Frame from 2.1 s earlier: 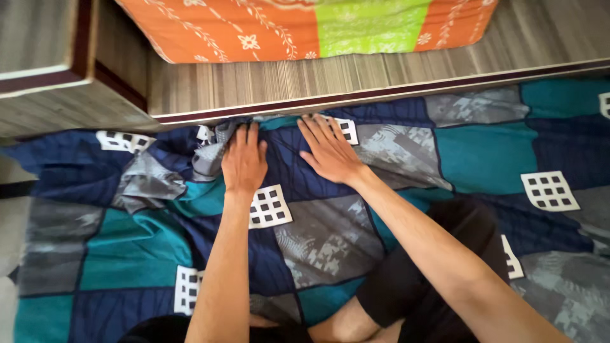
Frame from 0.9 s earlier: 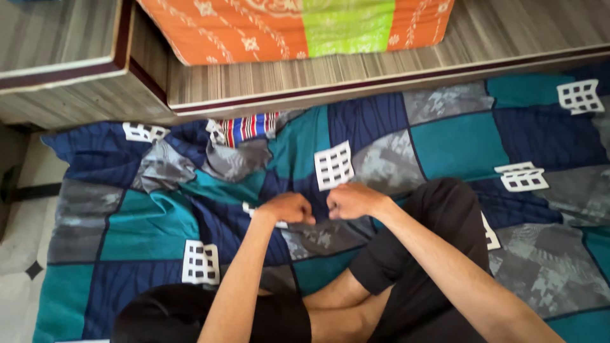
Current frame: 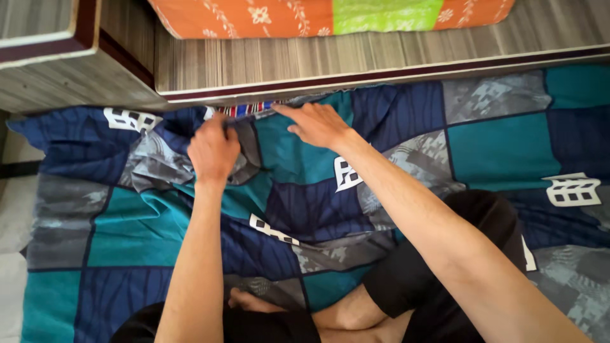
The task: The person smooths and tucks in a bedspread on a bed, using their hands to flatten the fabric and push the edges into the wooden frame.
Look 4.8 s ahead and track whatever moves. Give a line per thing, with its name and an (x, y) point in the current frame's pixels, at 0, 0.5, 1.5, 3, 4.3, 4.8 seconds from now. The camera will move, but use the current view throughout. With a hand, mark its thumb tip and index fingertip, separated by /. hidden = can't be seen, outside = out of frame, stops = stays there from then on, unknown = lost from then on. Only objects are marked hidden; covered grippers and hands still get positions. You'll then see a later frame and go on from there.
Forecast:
blue, teal and grey checkered bedspread: (305, 214) (303, 215) (306, 207) (311, 205) (303, 197) (278, 200)
left hand: (231, 128)/(226, 122) (202, 123)/(198, 114) (237, 134)/(223, 111) (267, 126)/(251, 128) (221, 124)/(214, 117) (157, 150)/(145, 127)
right hand: (292, 128)/(278, 108) (287, 140)/(292, 122) (326, 120)/(323, 111) (324, 113)/(332, 114) (336, 102)/(345, 108) (231, 140)/(227, 120)

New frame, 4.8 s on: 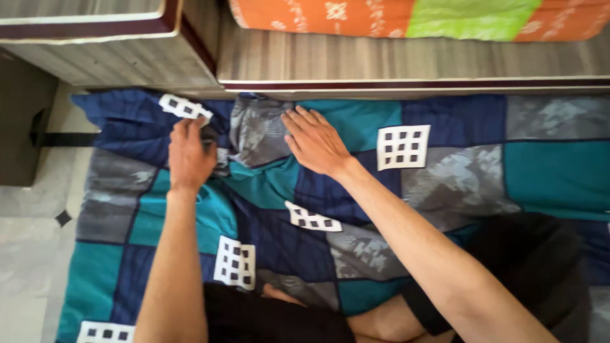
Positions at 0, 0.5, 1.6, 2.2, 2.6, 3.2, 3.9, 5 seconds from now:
blue, teal and grey checkered bedspread: (329, 205) (290, 223) (298, 218) (306, 224) (295, 213) (291, 213) (289, 214) (305, 224)
left hand: (210, 143)/(201, 118) (137, 106)/(128, 92) (145, 111)/(137, 102) (108, 154)/(100, 147) (116, 133)/(106, 118) (66, 111)/(40, 104) (157, 116)/(156, 112) (190, 111)/(177, 98)
right hand: (287, 139)/(285, 117) (274, 133)/(273, 112) (271, 135)/(268, 109) (259, 135)/(256, 110) (261, 133)/(260, 107) (260, 137)/(257, 104) (264, 136)/(262, 112) (262, 111)/(276, 118)

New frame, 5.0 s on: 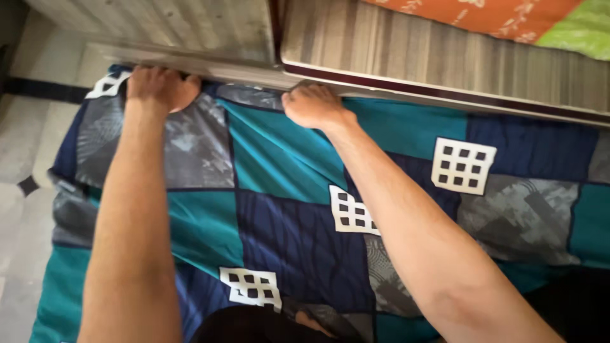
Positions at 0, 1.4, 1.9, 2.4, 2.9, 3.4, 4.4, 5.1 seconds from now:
blue, teal and grey checkered bedspread: (310, 219) (328, 225) (318, 222) (317, 222) (312, 234) (381, 210) (393, 233) (417, 227)
left hand: (196, 69)/(178, 48) (182, 96)/(162, 64) (276, 135)/(276, 99) (159, 139)/(136, 111) (209, 163)/(187, 125) (343, 255)/(351, 235) (360, 322)/(352, 306) (388, 257)/(387, 237)
right hand: (286, 87)/(297, 97) (429, 110)/(426, 106) (377, 144)/(388, 110) (347, 163)/(358, 125) (365, 198)/(383, 160) (399, 262)/(408, 239) (418, 297)/(416, 292) (473, 250)/(466, 239)

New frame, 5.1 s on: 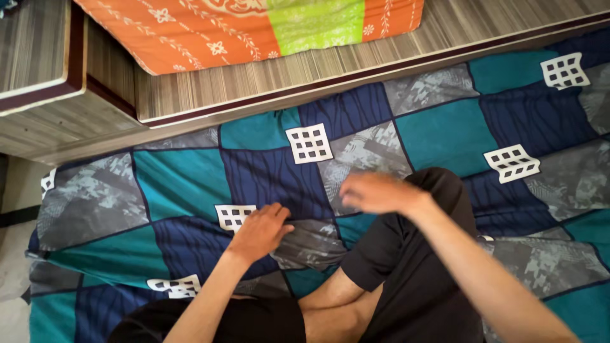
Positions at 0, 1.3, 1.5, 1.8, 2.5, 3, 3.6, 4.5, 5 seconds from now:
blue, teal and grey checkered bedspread: (305, 200) (298, 225) (296, 223) (297, 220) (296, 220) (299, 219) (293, 214) (311, 243) (321, 220)
left hand: (289, 230)/(285, 215) (290, 193)/(279, 172) (290, 193)/(278, 172) (289, 194)/(277, 171) (283, 189)/(274, 176) (282, 184)/(267, 162) (282, 180)/(267, 148) (271, 181)/(272, 157) (278, 184)/(272, 148)
right hand: (347, 201)/(346, 195) (297, 181)/(303, 164) (293, 181)/(301, 159) (295, 179)/(298, 163) (295, 181)/(301, 168) (291, 175)/(293, 171) (280, 190)/(305, 177) (301, 216)/(308, 175) (303, 194)/(315, 156)

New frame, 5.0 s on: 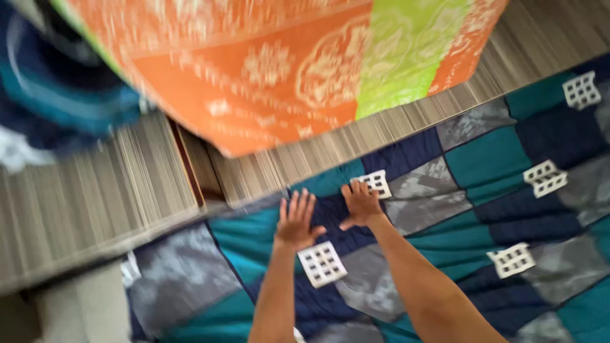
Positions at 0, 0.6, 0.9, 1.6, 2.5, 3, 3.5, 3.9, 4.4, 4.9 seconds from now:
blue, teal and grey checkered bedspread: (372, 252) (408, 250) (400, 261) (391, 269) (382, 281) (388, 299) outside outside outside outside
left hand: (324, 225)/(312, 193) (329, 233)/(313, 201) (325, 234)/(310, 203) (315, 238)/(303, 209) (320, 226)/(309, 197) (320, 236)/(307, 206) (248, 293)/(248, 272) (255, 338)/(248, 314) outside outside
right hand: (348, 229)/(350, 191) (352, 243)/(358, 224) (347, 269)/(356, 248) (333, 274)/(345, 253) (335, 260)/(346, 242) (341, 265)/(351, 247) (334, 317)/(354, 301) outside outside outside

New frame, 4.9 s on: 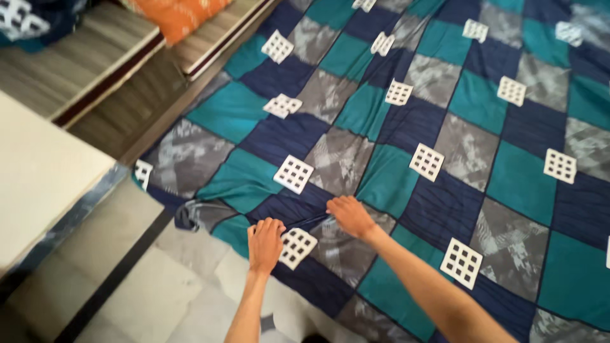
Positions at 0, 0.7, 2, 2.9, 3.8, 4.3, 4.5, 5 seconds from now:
blue, teal and grey checkered bedspread: (391, 157) (398, 176) (389, 174) (383, 165) (404, 178) (407, 182) (407, 174) (422, 170)
left hand: (282, 228)/(282, 228) (315, 256)/(307, 249) (303, 274)/(303, 269) (335, 314)/(337, 317) (322, 254)/(305, 232) (249, 239)/(234, 240) (247, 240)/(244, 242) (325, 218)/(315, 198)
right hand: (331, 218)/(330, 214) (355, 242)/(352, 234) (326, 261)/(322, 262) (347, 306)/(336, 300) (372, 306)/(359, 302) (361, 260)/(354, 251) (374, 258)/(363, 253) (402, 222)/(389, 206)

